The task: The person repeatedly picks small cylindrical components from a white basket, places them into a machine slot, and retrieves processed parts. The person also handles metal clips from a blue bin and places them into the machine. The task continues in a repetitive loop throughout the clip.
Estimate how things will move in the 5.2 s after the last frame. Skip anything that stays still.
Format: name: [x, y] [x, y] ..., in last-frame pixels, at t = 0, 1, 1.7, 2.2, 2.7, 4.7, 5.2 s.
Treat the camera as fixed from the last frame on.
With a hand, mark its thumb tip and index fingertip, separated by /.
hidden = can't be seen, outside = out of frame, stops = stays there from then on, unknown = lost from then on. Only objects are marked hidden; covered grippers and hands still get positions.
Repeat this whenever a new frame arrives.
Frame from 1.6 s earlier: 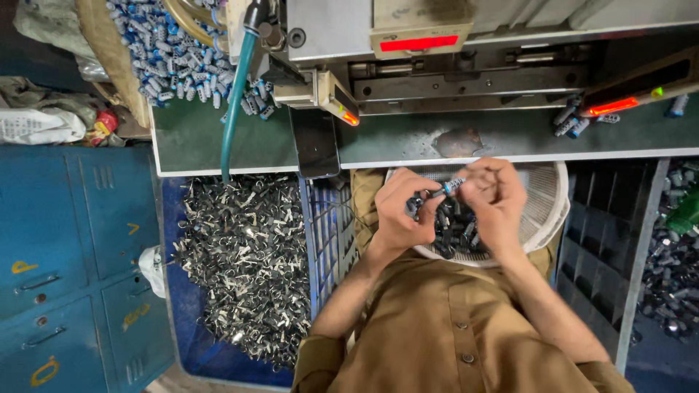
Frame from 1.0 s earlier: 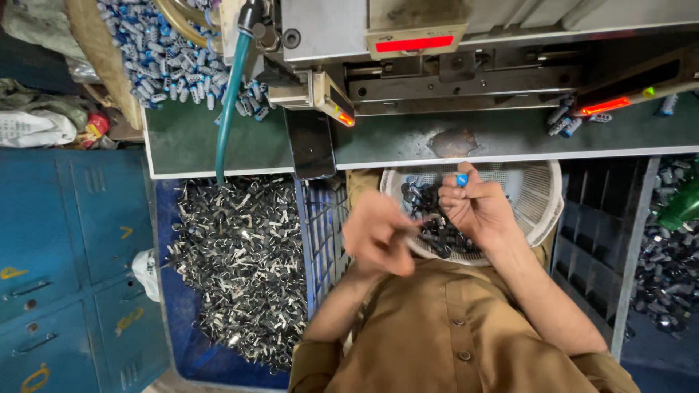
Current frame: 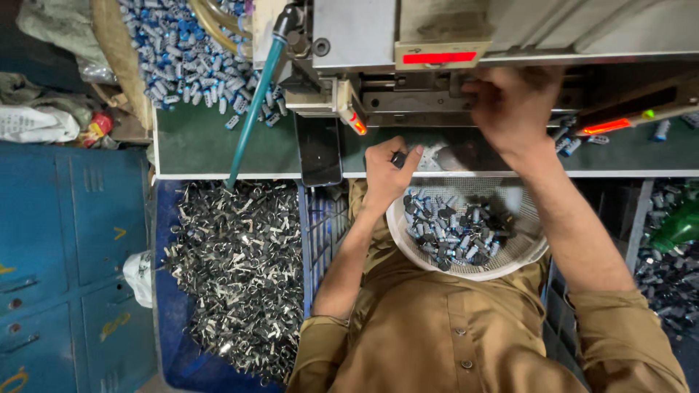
bunch of black metal clips: [399, 159] [399, 161] [414, 214] [422, 204] hidden [409, 139] [403, 142]
left hand: [420, 149]/[401, 162] [421, 147]/[400, 161] [434, 209]/[429, 214] [444, 206]/[444, 196] [419, 219]/[434, 202] [426, 133]/[424, 133] [422, 134]/[418, 136]
right hand: [483, 83]/[483, 82] outside [428, 218]/[430, 201] [456, 204]/[454, 194] [440, 202]/[447, 193] unknown

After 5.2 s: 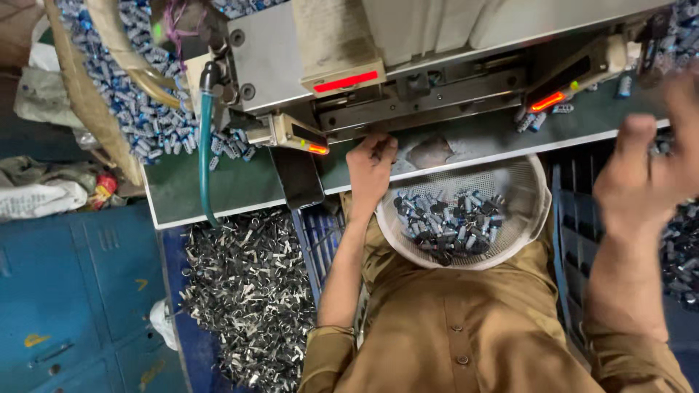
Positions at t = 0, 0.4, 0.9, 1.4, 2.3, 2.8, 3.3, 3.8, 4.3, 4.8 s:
small grey and blue cylindrical component: hidden hidden hidden [430, 211] [459, 185] hidden hidden hidden hidden hidden
bunch of black metal clips: [377, 153] [381, 153] [379, 157] [405, 222] [369, 197] [379, 165] [378, 159] [377, 166] [393, 211] hidden
left hand: [392, 142]/[390, 144] [395, 143]/[394, 144] [396, 148]/[396, 148] [423, 217]/[418, 207] [388, 186]/[384, 200] [396, 153]/[386, 164] [396, 147]/[385, 161] [394, 154]/[384, 166] [404, 202]/[413, 206] [413, 219]/[418, 209]
right hand: [607, 127]/[622, 99] [415, 211]/[410, 200] [408, 223]/[406, 217] [428, 217]/[431, 206] [455, 188]/[472, 175] [445, 105]/[435, 104] [622, 102]/[652, 75] [576, 154]/[583, 148] [419, 209]/[419, 196] [430, 201]/[441, 190]

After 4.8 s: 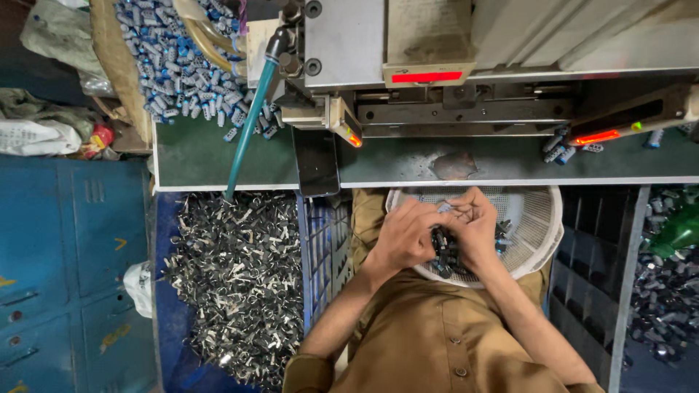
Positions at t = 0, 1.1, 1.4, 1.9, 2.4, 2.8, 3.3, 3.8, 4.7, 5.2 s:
small grey and blue cylindrical component: [444, 207] [456, 188] hidden hidden hidden hidden hidden hidden hidden hidden
bunch of black metal clips: hidden hidden hidden hidden hidden hidden [441, 214] [440, 225] [427, 207] [432, 209]
left hand: [429, 224]/[439, 214] [443, 213]/[440, 201] [432, 225]/[434, 209] [471, 234]/[463, 219] [504, 233]/[507, 220] [468, 219]/[470, 216] [453, 221]/[452, 212] [453, 227]/[454, 221] [434, 206]/[437, 202] [434, 207]/[436, 201]
right hand: [444, 208]/[457, 199] [482, 182]/[465, 174] [475, 227]/[478, 211] [657, 160]/outside outside [501, 227]/[505, 212] [476, 222]/[474, 211] [477, 221]/[484, 214] [476, 99]/[470, 100] [669, 144]/[682, 133]

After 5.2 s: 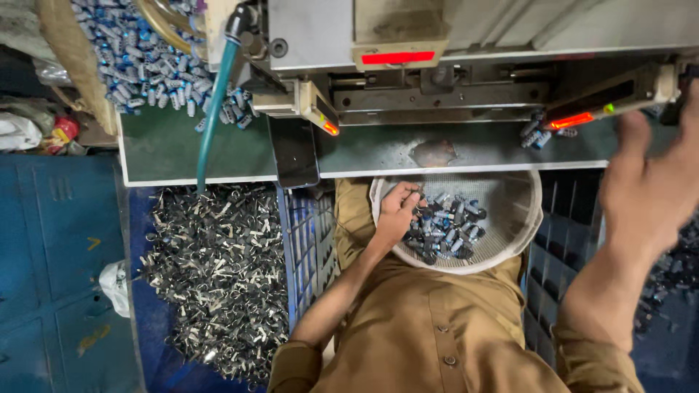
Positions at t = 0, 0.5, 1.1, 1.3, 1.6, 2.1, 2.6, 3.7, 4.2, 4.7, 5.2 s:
small grey and blue cylindrical component: hidden hidden [430, 201] [432, 202] [438, 199] [456, 147] hidden hidden hidden hidden hidden
bunch of black metal clips: [415, 198] [413, 196] [403, 200] [409, 203] [417, 215] [383, 207] [383, 205] [397, 206] [398, 200] hidden hidden
left hand: [417, 195]/[418, 190] [417, 196]/[419, 191] [400, 192]/[404, 190] [425, 202]/[420, 196] [419, 213]/[425, 203] [401, 202]/[401, 199] [400, 200]/[400, 200] [412, 205]/[410, 200] [412, 208]/[405, 196] [366, 241]/[372, 226] [391, 249]/[400, 237]
right hand: [643, 122]/[655, 111] [646, 137]/[655, 126] [428, 205]/[432, 190] [439, 205]/[434, 196] [440, 202]/[449, 194] [460, 150]/[481, 145] [450, 77]/[446, 77] [666, 138]/[650, 148] [413, 219]/[427, 195] [420, 228]/[424, 202] [436, 232]/[434, 210]

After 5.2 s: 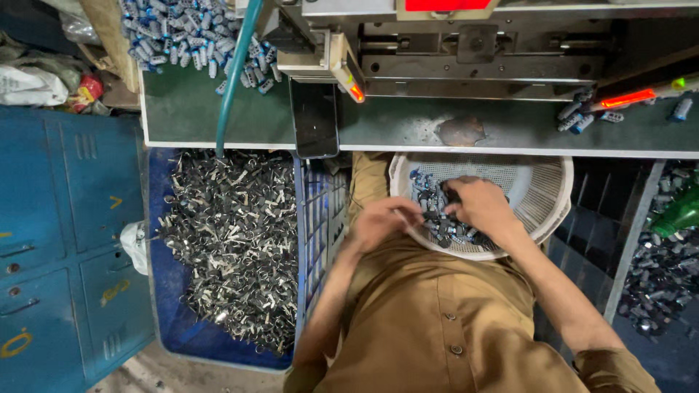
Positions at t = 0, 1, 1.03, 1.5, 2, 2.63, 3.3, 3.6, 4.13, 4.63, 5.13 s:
small grey and blue cylindrical component: hidden hidden hidden [474, 183] [482, 155] hidden hidden hidden hidden hidden hidden
small grey and blue cylindrical component: hidden hidden hidden hidden hidden hidden hidden hidden [438, 183] [439, 180] [491, 159]
bunch of black metal clips: hidden hidden hidden [458, 188] [418, 188] [401, 187] [400, 182] [404, 182] [411, 191] hidden hidden
left hand: [401, 224]/[411, 213] [443, 207]/[457, 172] [442, 201]/[454, 170] [460, 189]/[466, 183] [433, 191]/[433, 180] [419, 190]/[416, 183] [422, 184]/[415, 174] [425, 186]/[418, 176] [435, 193]/[425, 180] [428, 213]/[430, 197] [286, 230]/[283, 203]
right hand: [448, 212]/[447, 190] [481, 190]/[484, 179] [481, 189]/[484, 179] [477, 188]/[490, 178] [478, 166]/[501, 149] [488, 40]/[475, 37] unknown

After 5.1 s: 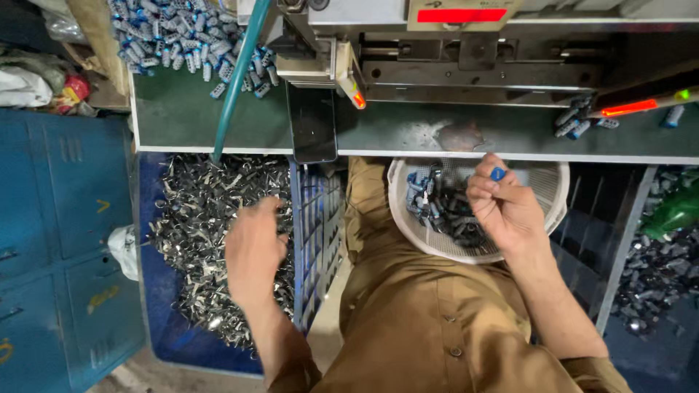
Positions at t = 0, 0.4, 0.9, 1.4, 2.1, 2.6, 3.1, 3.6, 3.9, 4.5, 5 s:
small grey and blue cylindrical component: hidden hidden hidden hidden [464, 192] [460, 190] [499, 135] hidden hidden hidden hidden
black metal clip: hidden hidden hidden hidden [431, 195] [429, 196] [402, 133] [415, 121] [414, 113] [417, 123] [400, 152]
left hand: [288, 236]/[286, 209] [425, 238]/[426, 229] [428, 197]/[439, 188] [439, 190]/[444, 185] [448, 198]/[447, 188] [448, 193]/[447, 191] [430, 127]/[415, 137] [440, 116]/[417, 130] [440, 111]/[416, 126] [445, 114]/[419, 130] [435, 138]/[427, 152]
right hand: [500, 181]/[506, 166] [524, 75]/[541, 66] [511, 55]/[503, 59] unknown

